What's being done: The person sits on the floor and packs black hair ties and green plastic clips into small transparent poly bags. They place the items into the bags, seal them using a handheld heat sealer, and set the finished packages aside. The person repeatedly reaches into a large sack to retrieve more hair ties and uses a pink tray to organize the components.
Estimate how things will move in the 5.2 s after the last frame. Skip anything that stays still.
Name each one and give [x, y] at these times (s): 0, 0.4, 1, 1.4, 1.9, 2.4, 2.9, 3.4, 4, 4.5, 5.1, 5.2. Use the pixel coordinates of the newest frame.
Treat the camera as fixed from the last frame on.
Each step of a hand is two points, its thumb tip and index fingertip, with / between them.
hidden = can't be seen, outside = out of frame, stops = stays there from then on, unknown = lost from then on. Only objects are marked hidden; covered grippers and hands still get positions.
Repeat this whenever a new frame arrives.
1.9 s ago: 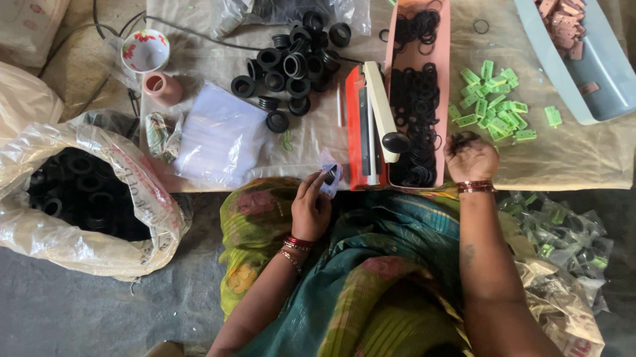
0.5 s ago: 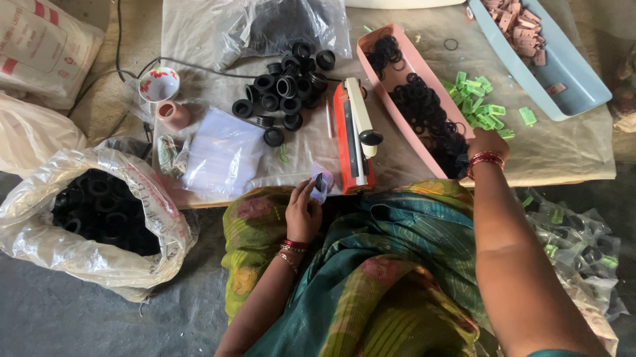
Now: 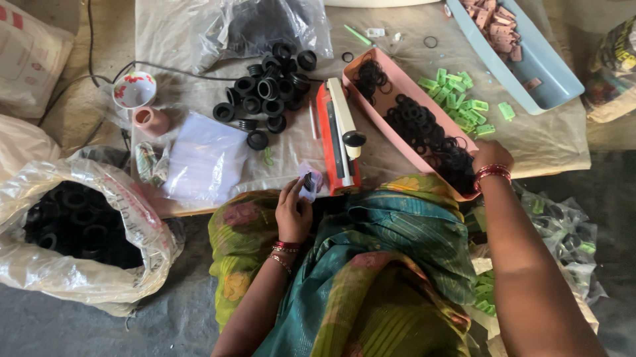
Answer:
pink plastic tray: [415, 124] [415, 122] [430, 125] [430, 125] [430, 125] [430, 125] [430, 125] [432, 119] [399, 103] [393, 105] [392, 118] [392, 119]
small transparent poly bag: [310, 182] [317, 190] [315, 187] [318, 186] [317, 185] [317, 186] [321, 189] [322, 199] [317, 199] [317, 199] [316, 202] [315, 203]
black ribbed rubber grommet: [309, 182] [314, 191] [312, 189] [314, 189] [314, 188] [314, 189] [318, 192] [320, 199] [312, 200] [316, 199] [314, 202] [312, 203]
thin black hair ties: hidden hidden hidden hidden hidden [388, 79] [516, 184] hidden hidden hidden hidden hidden
left hand: [302, 198]/[302, 179] [306, 202]/[308, 185] [306, 201]/[307, 182] [308, 201]/[310, 181] [309, 201]/[310, 181] [308, 201]/[310, 181] [313, 203]/[316, 185] [311, 207]/[314, 190] [308, 208]/[311, 191] [307, 208]/[310, 190] stops
right hand: [474, 153]/[477, 149] [459, 124]/[471, 123] [388, 103]/[380, 99] [390, 105]/[389, 105] [382, 94]/[376, 95] [387, 75]/[388, 74] [524, 167]/[519, 164] [493, 162]/[524, 157] [456, 153]/[463, 147] [432, 166]/[432, 151] [427, 186]/[426, 172] [425, 185]/[427, 173]

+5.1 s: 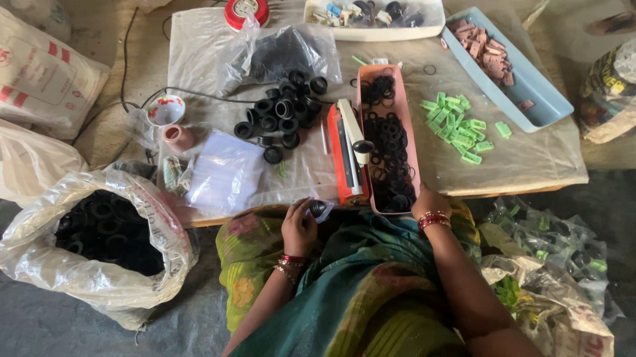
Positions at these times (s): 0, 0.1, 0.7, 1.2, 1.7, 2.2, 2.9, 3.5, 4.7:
pink plastic tray: [388, 139] [388, 139] [369, 135] stops
small transparent poly bag: [319, 209] [318, 211] [315, 206] [314, 222] [326, 225] [322, 226] [325, 226] [323, 223] [321, 219]
green plastic clip: hidden hidden hidden hidden hidden [447, 161] [440, 164] [432, 170] [322, 227]
black ribbed rubber grommet: [317, 209] [315, 211] hidden hidden hidden [317, 226] [320, 225] hidden hidden
thin black hair ties: hidden hidden [373, 219] [323, 226] hidden hidden hidden hidden hidden
left hand: [309, 213]/[311, 199] [308, 215]/[310, 201] [302, 217]/[307, 198] [314, 237]/[316, 213] [313, 236]/[318, 212] [311, 235]/[316, 216] [314, 236]/[319, 217] [312, 233]/[316, 214] [315, 236]/[315, 211]
right hand: [422, 200]/[421, 188] [420, 199]/[422, 188] [379, 213]/[373, 216] [327, 213]/[325, 210] [398, 192]/[397, 189] [447, 172]/[459, 147] [439, 169]/[438, 158] [429, 170]/[433, 160] [343, 243]/[332, 238]

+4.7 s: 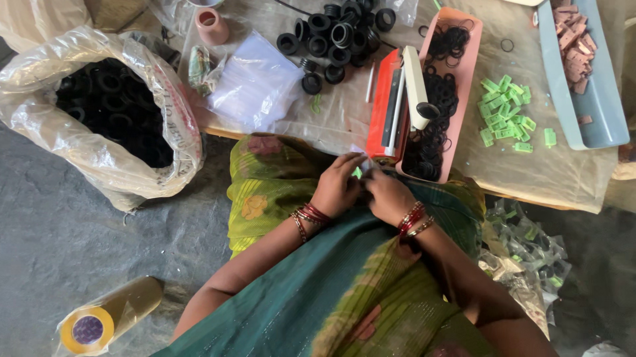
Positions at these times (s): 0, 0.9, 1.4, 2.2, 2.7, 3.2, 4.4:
small transparent poly bag: [363, 165] [369, 168] [374, 173] [369, 189] [362, 177] [362, 172] [366, 109]
green plastic clip: [357, 173] [364, 172] [368, 161] [353, 178] [352, 168] [355, 163] [370, 104]
black ribbed rubber grommet: hidden hidden [368, 178] [348, 194] [349, 186] [346, 180] [359, 115]
left hand: [353, 180]/[365, 155] [355, 184]/[368, 158] [347, 163]/[333, 138] [354, 187]/[364, 175] [351, 173]/[355, 167] [357, 164]/[357, 163] [361, 113]/[349, 109]
right hand: [372, 196]/[363, 186] [373, 190]/[366, 180] [378, 190]/[380, 181] [389, 213]/[381, 211] [415, 186]/[404, 182] [404, 170]/[392, 156] [399, 84]/[406, 75]

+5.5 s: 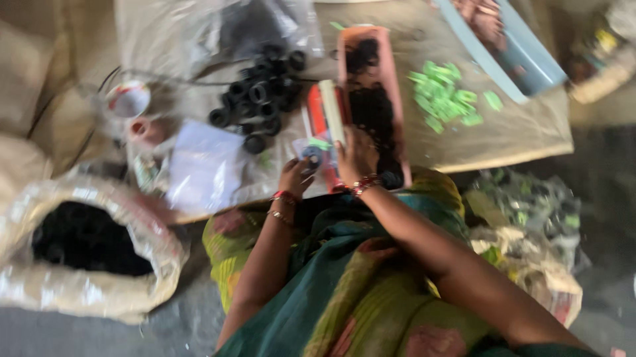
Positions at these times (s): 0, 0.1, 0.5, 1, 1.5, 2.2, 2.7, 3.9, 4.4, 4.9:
small transparent poly bag: [316, 156] [312, 153] [296, 155] [301, 149] [326, 219] [366, 197] [548, 182] hidden hidden hidden
small transparent poly bag: hidden hidden hidden hidden hidden hidden hidden [211, 157] [291, 199] [324, 194]
red and cream heat sealer: [329, 134] [331, 130] [332, 133] [341, 121] [341, 135] stops
green plastic clip: [318, 145] [314, 144] [300, 148] [303, 141] [324, 206] [359, 194] [550, 175] hidden hidden hidden
black ribbed rubber grommet: [311, 159] [308, 157] [294, 163] [299, 156] [312, 222] [351, 212] hidden hidden hidden hidden
left hand: [305, 160]/[306, 159] [299, 161]/[297, 159] [285, 162]/[288, 160] [296, 155]/[297, 153] [308, 223]/[313, 218] [345, 214]/[347, 202] [320, 206]/[317, 194] [255, 174]/[255, 163] [288, 203]/[276, 190] [291, 207]/[288, 192]
right hand: [336, 144]/[344, 129] [334, 145]/[346, 128] [328, 151]/[339, 134] [331, 134]/[342, 108] [365, 152]/[369, 137] [405, 198]/[400, 193] [558, 200]/[563, 190] [424, 180]/[427, 175] [379, 200]/[378, 191] [367, 195]/[360, 194]

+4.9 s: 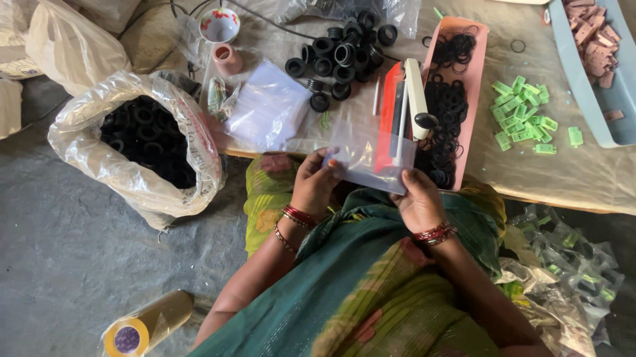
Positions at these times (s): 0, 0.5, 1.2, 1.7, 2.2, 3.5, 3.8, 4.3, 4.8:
small transparent poly bag: [370, 159] [369, 183] [372, 185] [370, 180] [373, 168] [312, 186] [339, 192] [352, 167] [336, 176]
black ribbed rubber grommet: [319, 102] [319, 102] [319, 102] [319, 102] [319, 102] [344, 128] [341, 185] [374, 185] [365, 190]
left hand: [335, 163]/[336, 148] [347, 181]/[334, 163] [370, 185]/[365, 182] [377, 193]/[369, 189] [359, 186]/[359, 178] [305, 187]/[305, 180] [331, 186]/[331, 178] [366, 196]/[370, 188] [359, 187]/[357, 181]
right hand: [410, 174]/[403, 173] [396, 184]/[403, 183] [382, 195]/[392, 183] [391, 201]/[380, 186] [380, 193]/[385, 182] [354, 138]/[354, 130] [372, 190]/[371, 178] [387, 187]/[387, 184] [372, 193]/[380, 178]

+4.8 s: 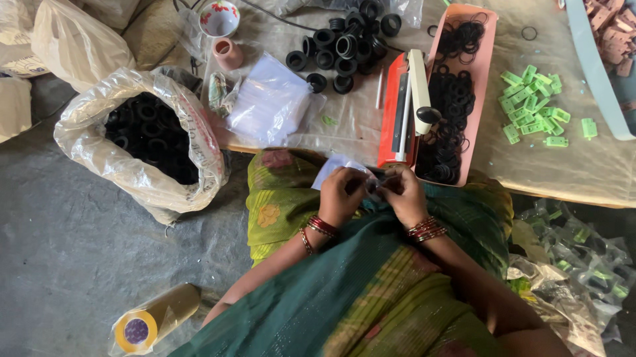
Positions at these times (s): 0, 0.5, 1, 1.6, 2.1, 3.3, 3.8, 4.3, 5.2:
small transparent poly bag: [341, 172] [371, 173] [362, 176] [365, 169] [368, 173] [359, 130] [345, 134] [346, 145] [347, 142]
black ribbed rubber grommet: [371, 185] hidden hidden hidden hidden [367, 124] [359, 127] [355, 131] [355, 132]
thin black hair ties: hidden hidden hidden hidden [437, 169] [444, 119] [453, 112] [453, 65] [475, 63]
left hand: [364, 182]/[363, 177] [362, 180]/[361, 173] [346, 177]/[354, 167] [351, 173]/[361, 157] [354, 177]/[363, 163] [347, 133]/[348, 117] [327, 141]/[325, 135] [331, 155]/[326, 142] [329, 148]/[325, 138]
right hand: [378, 188]/[386, 173] [386, 175]/[395, 163] [403, 168]/[405, 162] [435, 179]/[431, 170] [442, 169]/[444, 164] [445, 119]/[447, 114] [451, 113]/[454, 107] [450, 64]/[453, 61] [477, 59]/[478, 57]

